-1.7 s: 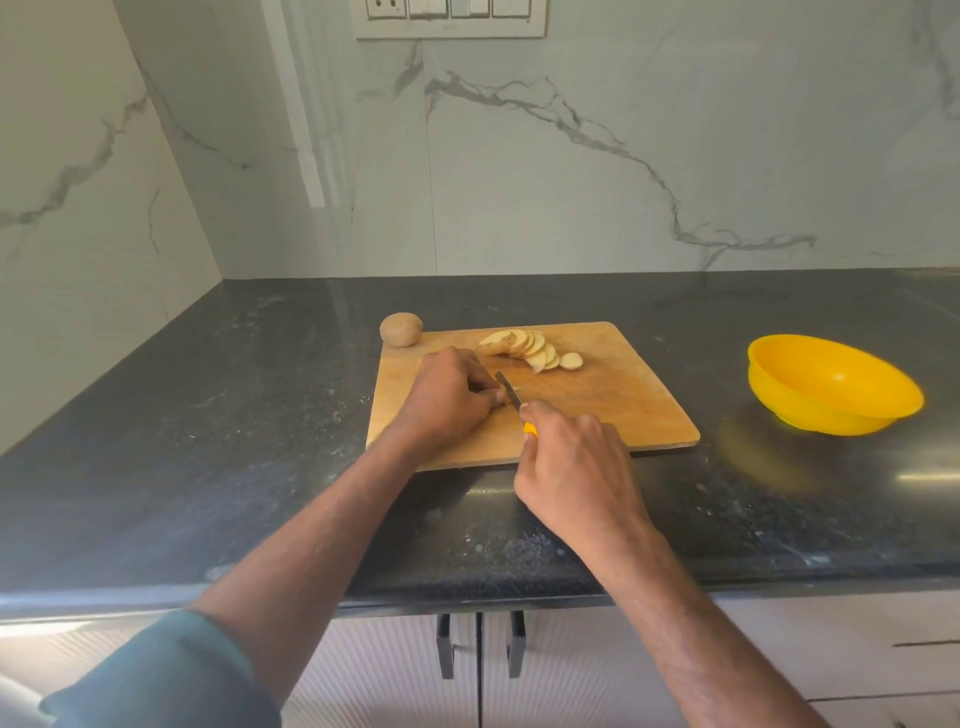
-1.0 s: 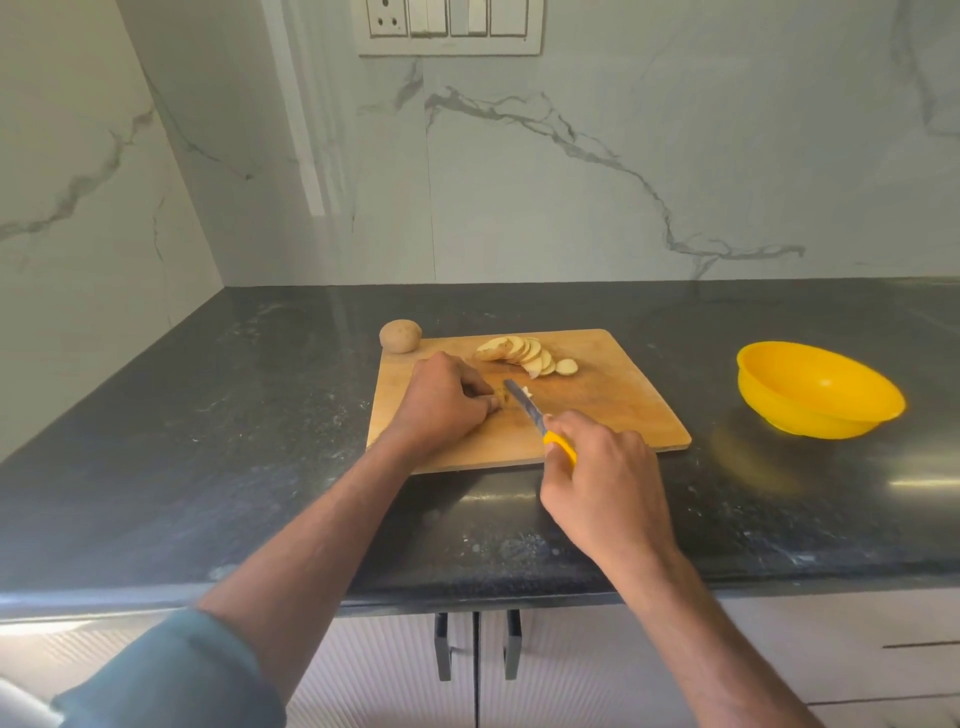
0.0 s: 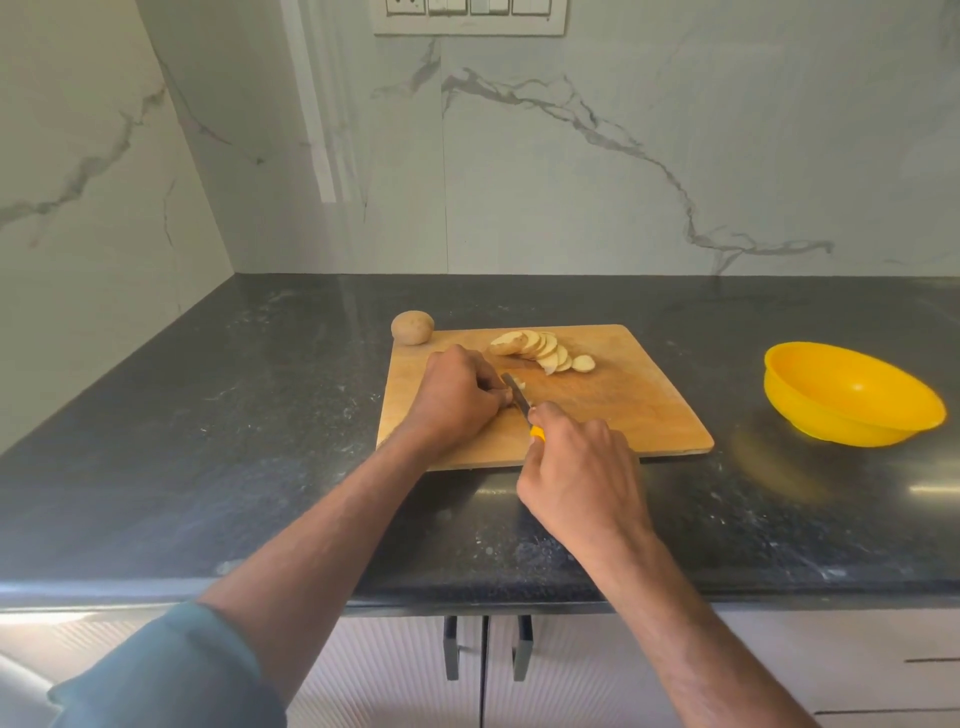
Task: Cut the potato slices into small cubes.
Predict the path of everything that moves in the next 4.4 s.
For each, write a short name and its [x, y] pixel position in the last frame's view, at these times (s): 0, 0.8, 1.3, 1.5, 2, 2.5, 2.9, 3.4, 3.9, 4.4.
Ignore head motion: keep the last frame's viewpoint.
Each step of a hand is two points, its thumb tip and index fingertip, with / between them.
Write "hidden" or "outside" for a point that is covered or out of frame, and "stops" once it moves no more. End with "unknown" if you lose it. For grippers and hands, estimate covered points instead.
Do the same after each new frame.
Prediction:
yellow-handled knife: [530, 417] [564, 429] [561, 411] [612, 418] [634, 419] [610, 433] [639, 380] [627, 384] [627, 383] [590, 400]
chopped potato slice: [510, 395] [522, 397] [562, 389] [614, 390] [642, 390] [630, 387] stops
large potato slice: [504, 345] [504, 345] [504, 345] [504, 345] [504, 345] [504, 345] [507, 341] [511, 336] [507, 326] [521, 412]
left hand: [505, 391]/[503, 396] [499, 372]/[499, 380] [493, 356]/[493, 373] [501, 364]/[500, 377] [511, 380]/[510, 388] [518, 386]/[515, 393] [549, 357]/[552, 358] [517, 334]/[509, 326] [519, 342]/[509, 309] [540, 429]/[526, 380]
right hand: [537, 432]/[528, 400] [570, 446]/[561, 418] [561, 442]/[559, 408] [618, 443]/[614, 410] [639, 434]/[634, 410] [616, 438]/[614, 429] [636, 388]/[644, 366] [623, 393]/[630, 367] [619, 393]/[629, 365] [600, 422]/[593, 392]

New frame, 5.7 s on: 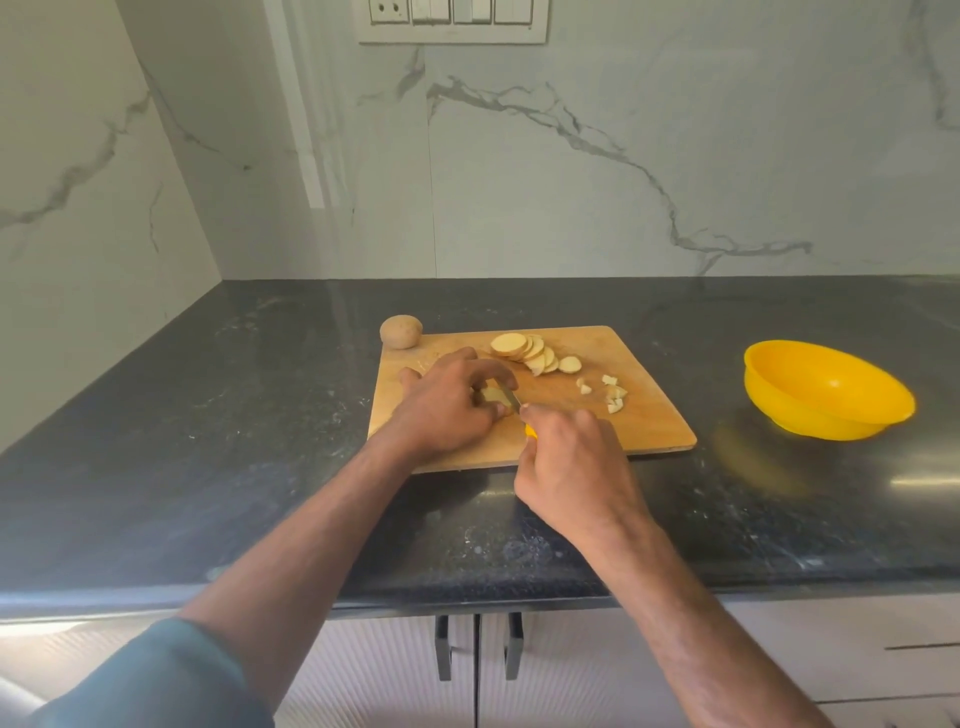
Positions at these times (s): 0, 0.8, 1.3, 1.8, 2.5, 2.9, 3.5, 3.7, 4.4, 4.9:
yellow-handled knife: [522, 416] [547, 422] [519, 415] [519, 423] [522, 413] [515, 416] [509, 415] [518, 430] [519, 416] [509, 417]
left hand: [506, 402]/[516, 382] [505, 400]/[507, 353] [503, 399]/[507, 363] [503, 400]/[512, 388] [504, 402]/[493, 370] [500, 399]/[496, 367] [494, 398]/[509, 388] [496, 397]/[508, 389] [489, 403]/[480, 376] [492, 403]/[485, 380]
right hand: [529, 435]/[517, 407] [559, 444]/[543, 409] [523, 431]/[513, 404] [528, 444]/[515, 420] [528, 430]/[516, 397] [519, 432]/[509, 397] [514, 434]/[502, 407] [529, 453]/[514, 432] [527, 435]/[512, 404] [516, 431]/[503, 404]

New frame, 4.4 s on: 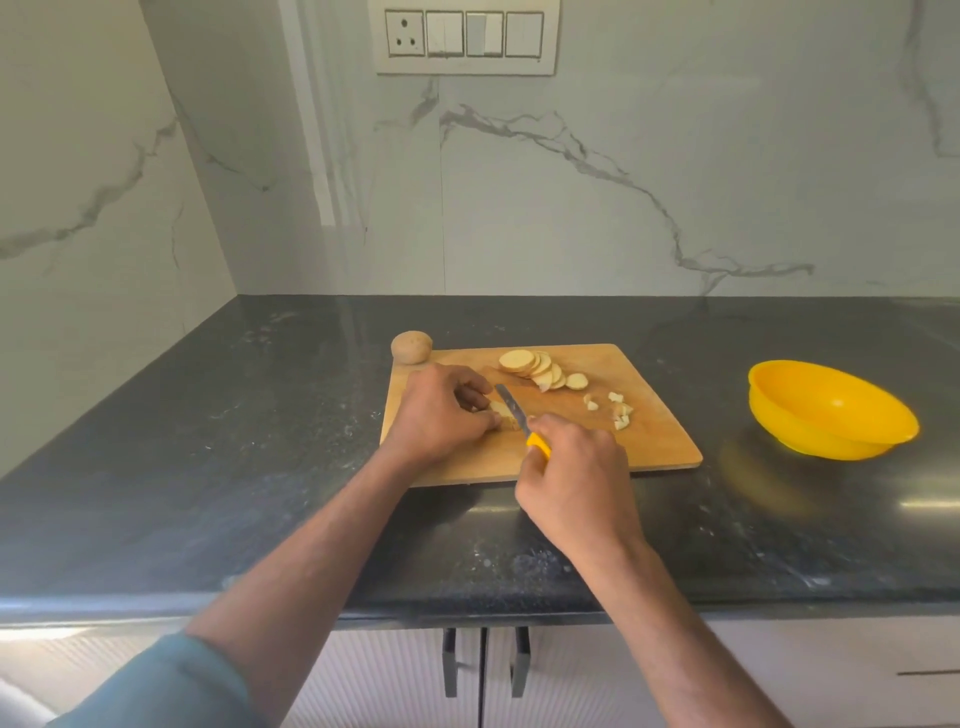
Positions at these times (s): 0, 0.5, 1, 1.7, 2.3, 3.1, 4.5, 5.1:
yellow-handled knife: [528, 431] [518, 432] [507, 420] [548, 444] [517, 435] [506, 429] [565, 433] [548, 436]
left hand: [497, 418]/[489, 392] [500, 418]/[494, 396] [496, 416]/[495, 401] [497, 417]/[491, 392] [488, 418]/[484, 403] [488, 417]/[485, 406] [518, 426]/[516, 388] [486, 408]/[495, 409]
right hand: [535, 450]/[521, 419] [524, 446]/[512, 419] [512, 437]/[502, 413] [556, 459]/[545, 429] [524, 445]/[512, 420] [516, 444]/[504, 421] [573, 448]/[559, 417] [552, 451]/[540, 421]

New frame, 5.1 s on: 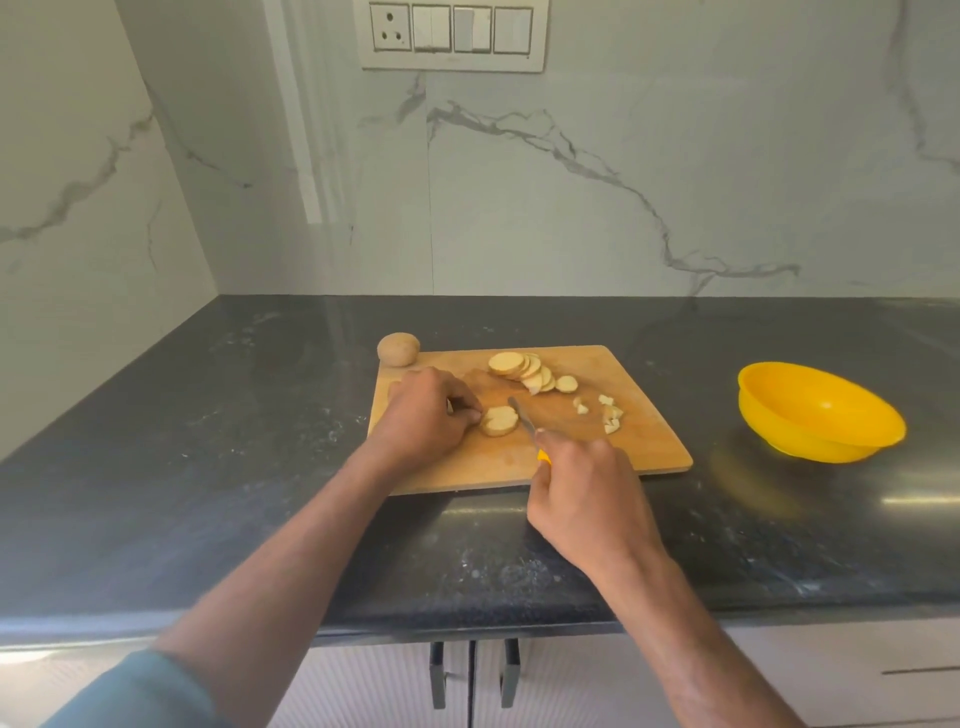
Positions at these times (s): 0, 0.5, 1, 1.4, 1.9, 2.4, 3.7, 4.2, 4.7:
yellow-handled knife: [537, 441] [540, 435] [518, 426] [525, 441] [551, 451] [515, 424] [527, 443] [510, 430] [505, 442]
left hand: [475, 412]/[484, 413] [512, 421]/[496, 401] [507, 418]/[486, 419] [508, 416]/[486, 417] [505, 420]/[493, 402] [503, 422]/[488, 412] [492, 421]/[480, 410] stops
right hand: [542, 457]/[529, 426] [542, 453]/[532, 419] [519, 441]/[516, 418] [529, 463]/[521, 441] [560, 467]/[544, 433] [519, 434]/[512, 412] [532, 456]/[519, 426] [514, 442]/[506, 413] [509, 465]/[501, 437]

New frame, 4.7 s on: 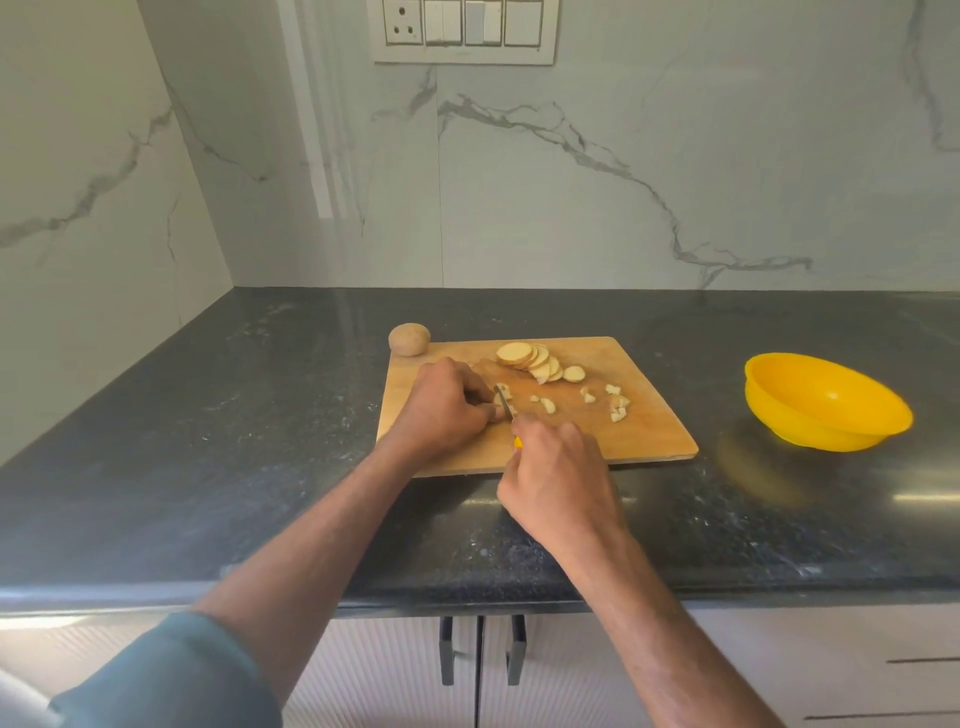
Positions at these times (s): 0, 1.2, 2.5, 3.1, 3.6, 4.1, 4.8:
yellow-handled knife: [513, 428] [515, 427] [543, 457] [521, 426] [612, 422] [632, 417] [633, 401]
chopped potato slice: [614, 401] [614, 401] [614, 401] [614, 401] [626, 396] [645, 395] [637, 397]
large potato slice: [504, 402] [504, 400] [507, 397] [532, 396] [609, 389] [629, 389] [627, 392]
left hand: [496, 406]/[492, 405] [489, 403]/[485, 402] [491, 397]/[491, 399] [479, 377]/[480, 368] [497, 392]/[494, 376] [507, 398]/[499, 379] [584, 365]/[588, 361]
right hand: [517, 450]/[509, 423] [525, 443]/[513, 415] [559, 468]/[539, 451] [525, 444]/[519, 417] [624, 445]/[615, 420] [641, 437]/[633, 418] [633, 415]/[633, 387]

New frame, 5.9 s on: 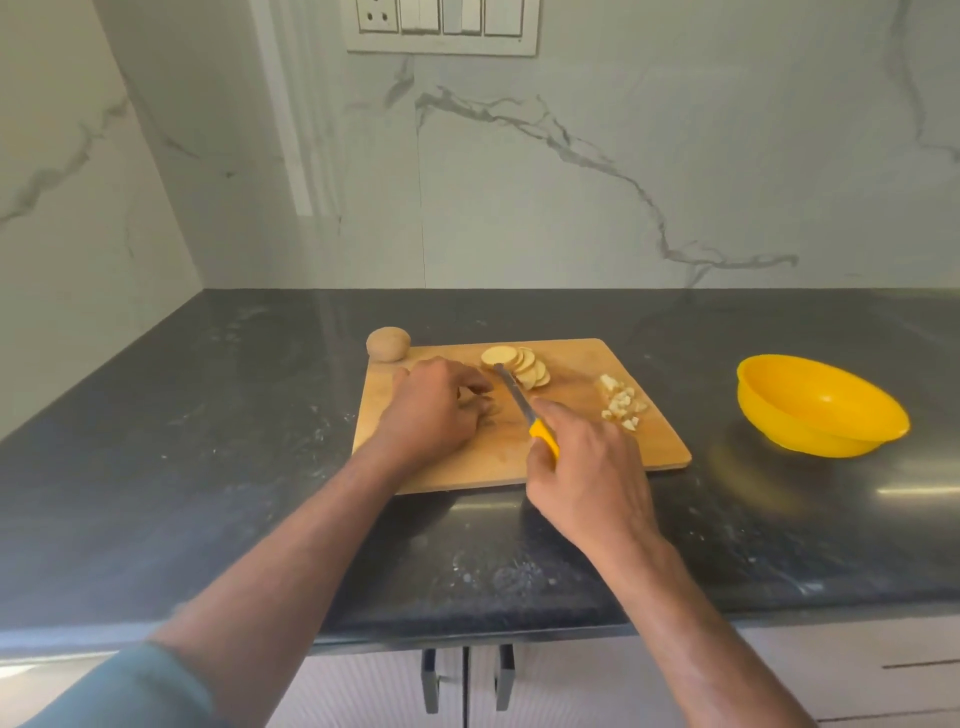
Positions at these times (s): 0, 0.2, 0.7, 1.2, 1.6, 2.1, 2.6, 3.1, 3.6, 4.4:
yellow-handled knife: [533, 419] [529, 420] [509, 421] [529, 446] [534, 422] [510, 426] [500, 420] [542, 461] [510, 429] [507, 430]
left hand: [484, 399]/[493, 388] [489, 402]/[491, 381] [490, 405]/[505, 381] [492, 403]/[513, 398] [484, 401]/[490, 380] [485, 404]/[486, 389] [478, 406]/[496, 389] [481, 405]/[501, 394] [481, 405]/[477, 378] [480, 406]/[478, 383]
right hand: [535, 437]/[529, 392] [530, 428]/[523, 400] [514, 433]/[502, 408] [535, 465]/[518, 424] [535, 433]/[530, 394] [510, 434]/[506, 396] [504, 432]/[499, 411] [559, 470]/[538, 441] [519, 440]/[505, 413] [512, 437]/[500, 410]

